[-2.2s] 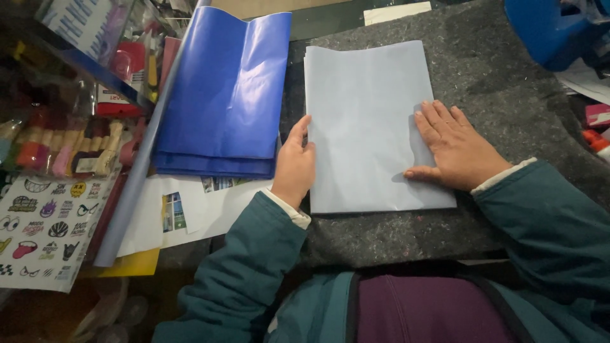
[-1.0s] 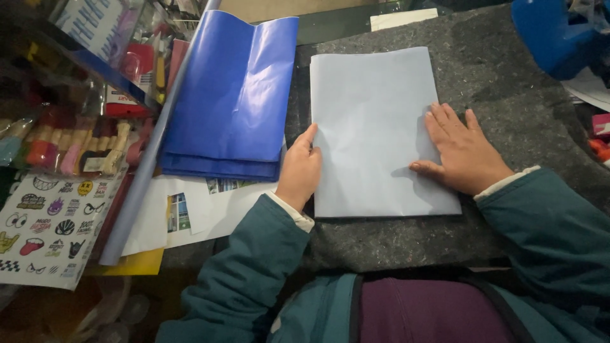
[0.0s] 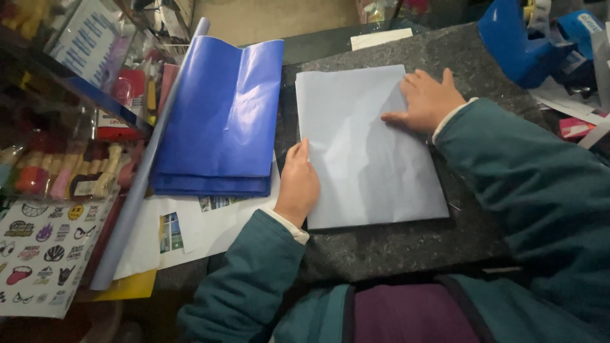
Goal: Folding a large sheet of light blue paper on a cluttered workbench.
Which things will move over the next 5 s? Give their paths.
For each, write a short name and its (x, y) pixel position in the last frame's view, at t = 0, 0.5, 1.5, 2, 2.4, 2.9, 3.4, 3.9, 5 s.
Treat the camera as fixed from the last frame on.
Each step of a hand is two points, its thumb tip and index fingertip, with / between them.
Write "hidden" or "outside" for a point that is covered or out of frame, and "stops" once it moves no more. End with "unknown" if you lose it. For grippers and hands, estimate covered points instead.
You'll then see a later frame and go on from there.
folded light blue paper sheet: (364, 145) (368, 142) (370, 138) (377, 137) (371, 136) (373, 137) (361, 140) (355, 141) (355, 141)
left hand: (308, 163)/(304, 138) (312, 161)/(307, 136) (309, 156)/(306, 133) (337, 181)/(338, 170) (364, 232)/(373, 225) (315, 237)/(320, 230) (315, 244)/(314, 241) (312, 254)/(310, 243) (312, 241)/(309, 232)
right hand: (385, 118)/(405, 80) (399, 104)/(415, 76) (451, 242)/(449, 209) (451, 222)/(435, 208) (420, 225)/(392, 215) (468, 230)/(447, 213) (364, 216)/(338, 189) (304, 154)/(298, 124) (306, 202)/(290, 162)

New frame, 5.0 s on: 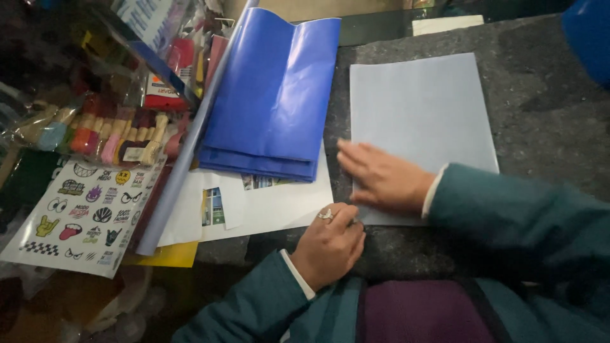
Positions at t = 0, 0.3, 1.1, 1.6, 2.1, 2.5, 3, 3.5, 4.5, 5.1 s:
folded light blue paper sheet: (422, 138) (431, 138) (439, 139) (434, 142) (433, 139) (432, 137) (429, 137) (428, 138) (437, 138) (447, 140)
left hand: (362, 238)/(360, 228) (365, 238)/(361, 232) (411, 248)/(419, 220) (357, 235)/(348, 227) (454, 192)/(449, 157) (447, 194)/(430, 146) (395, 155)/(360, 126) (380, 148)/(351, 122) (370, 141)/(345, 116) (379, 140)/(364, 119)
right hand: (355, 196)/(342, 152) (373, 251)/(347, 220) (492, 240)/(477, 223) (503, 219)/(511, 210) (503, 209)/(509, 190) (506, 211)/(508, 187) (508, 212)/(503, 189) (510, 212)/(504, 190) (518, 209)/(515, 186) (528, 209)/(525, 187)

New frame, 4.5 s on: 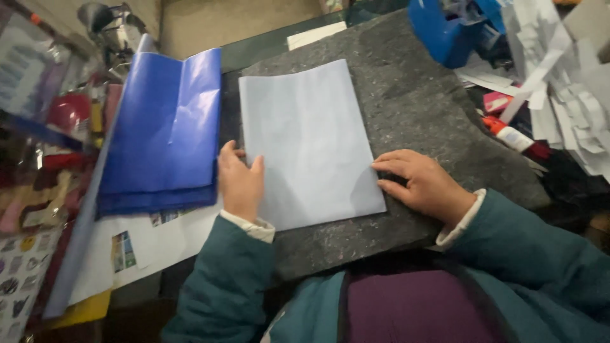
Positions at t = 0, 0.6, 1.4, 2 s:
left hand: (259, 159)/(229, 143) (260, 158)/(244, 142) stops
right hand: (382, 185)/(375, 167) (387, 184)/(380, 166) (519, 121)/(512, 118) (527, 125)/(525, 127)

